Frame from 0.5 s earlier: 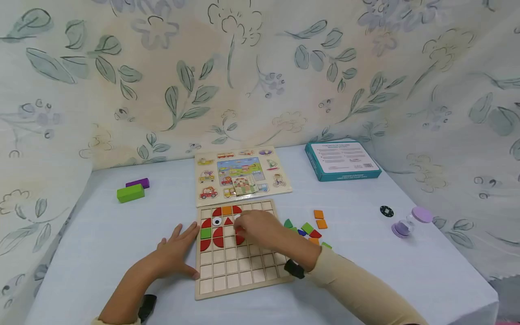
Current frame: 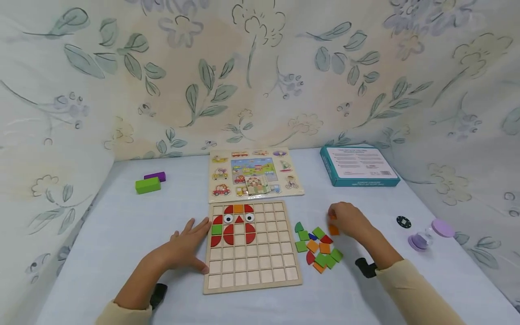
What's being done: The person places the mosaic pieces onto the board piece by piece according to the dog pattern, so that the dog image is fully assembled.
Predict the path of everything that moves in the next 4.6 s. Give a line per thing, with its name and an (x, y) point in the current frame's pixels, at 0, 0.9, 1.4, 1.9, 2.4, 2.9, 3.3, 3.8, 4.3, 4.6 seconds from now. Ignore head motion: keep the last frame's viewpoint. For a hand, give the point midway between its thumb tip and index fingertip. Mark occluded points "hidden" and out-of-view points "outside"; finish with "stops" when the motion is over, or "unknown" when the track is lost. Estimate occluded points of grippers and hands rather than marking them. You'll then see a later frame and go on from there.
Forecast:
orange square tile: (331, 219) (240, 239) stops
green square tile: (304, 236) (304, 236) (304, 236) (303, 234) (262, 238) (241, 252) stops
green square tile: (318, 233) (318, 233) (318, 233) (318, 233) (318, 233) (318, 233) (318, 233) (319, 232) (265, 247) (244, 260)
right hand: (331, 221) (236, 238) (239, 242) (303, 237) (267, 239) (241, 252) (258, 241) (317, 235) (269, 244) (244, 262)

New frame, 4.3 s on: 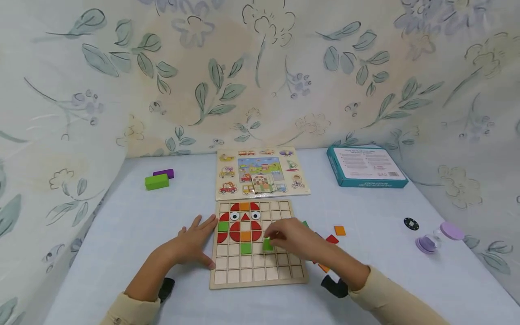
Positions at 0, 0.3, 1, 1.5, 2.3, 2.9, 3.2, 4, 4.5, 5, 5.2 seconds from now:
green square tile: (268, 245) (247, 257) stops
green square tile: (306, 245) (306, 245) (306, 242) (306, 240) (245, 273) stops
orange square tile: (317, 245) (317, 245) (317, 245) (317, 245) (317, 245) (317, 245) (319, 241) (260, 248) stops
orange square tile: (340, 230) (340, 230) (340, 230) (340, 230) (340, 230) (340, 230) (340, 230) (340, 230) (339, 227) (305, 232) (275, 246)
right hand: (272, 242) (247, 258) (293, 242) (304, 243) (248, 274) (311, 243) (316, 245) (260, 246) (334, 229) (307, 233) (277, 244)

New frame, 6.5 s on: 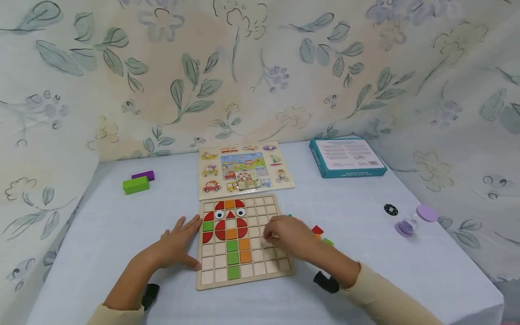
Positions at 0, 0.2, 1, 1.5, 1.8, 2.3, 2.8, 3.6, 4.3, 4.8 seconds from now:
orange square tile: (314, 239) (314, 239) (271, 238) (255, 243) stops
orange square tile: (309, 259) (309, 259) hidden hidden hidden (310, 260) (308, 247) (305, 228) (258, 256) (259, 255)
green square tile: (312, 252) (312, 252) hidden hidden hidden hidden (313, 247) (311, 242) stops
right hand: (269, 244) (304, 237) (274, 238) (252, 242) (262, 240) (310, 265) (312, 253) (302, 231) (256, 261) (285, 236)

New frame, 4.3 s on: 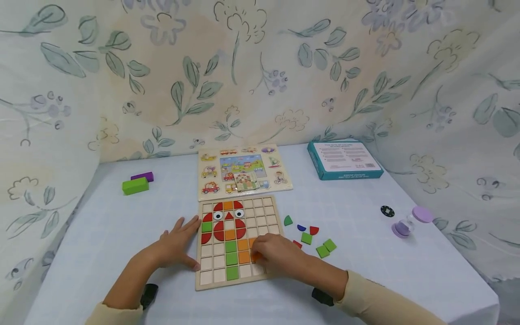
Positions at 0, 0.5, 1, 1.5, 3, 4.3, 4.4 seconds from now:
dark green quarter-circle tile: (288, 220) (288, 220) (288, 220) (281, 217) (265, 235) (267, 240) (267, 240)
right hand: (254, 260) (283, 236) (299, 223) (281, 221) (267, 239) (309, 244) (309, 241)

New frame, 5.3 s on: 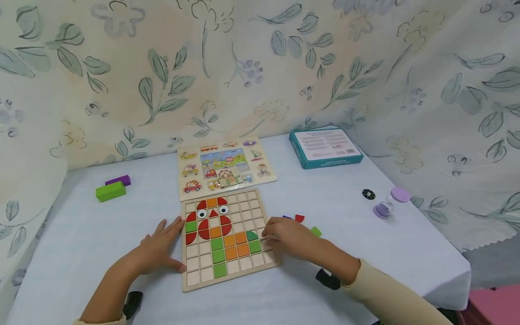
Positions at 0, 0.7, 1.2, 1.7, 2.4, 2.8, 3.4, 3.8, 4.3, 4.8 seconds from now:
green square tile: (316, 232) (317, 227) (259, 257) stops
red quarter-circle tile: (300, 218) (300, 218) (300, 218) (300, 218) (282, 206) (235, 205) stops
right hand: (270, 242) (311, 232) (258, 264) (265, 253) (282, 209) (239, 208) (235, 206) (233, 208) (263, 206) (306, 241)

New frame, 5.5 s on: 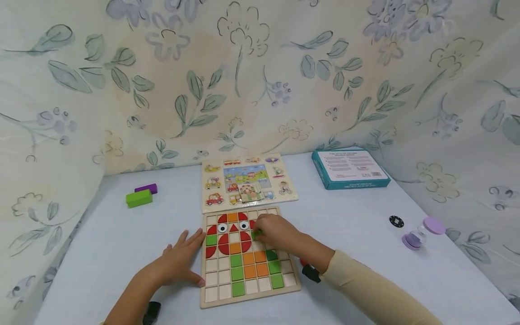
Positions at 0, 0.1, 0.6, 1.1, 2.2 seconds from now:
red quarter-circle tile: (303, 262) (303, 262) (303, 262) (293, 248) hidden
right hand: (256, 238) (256, 238) (292, 244) (293, 251) unknown

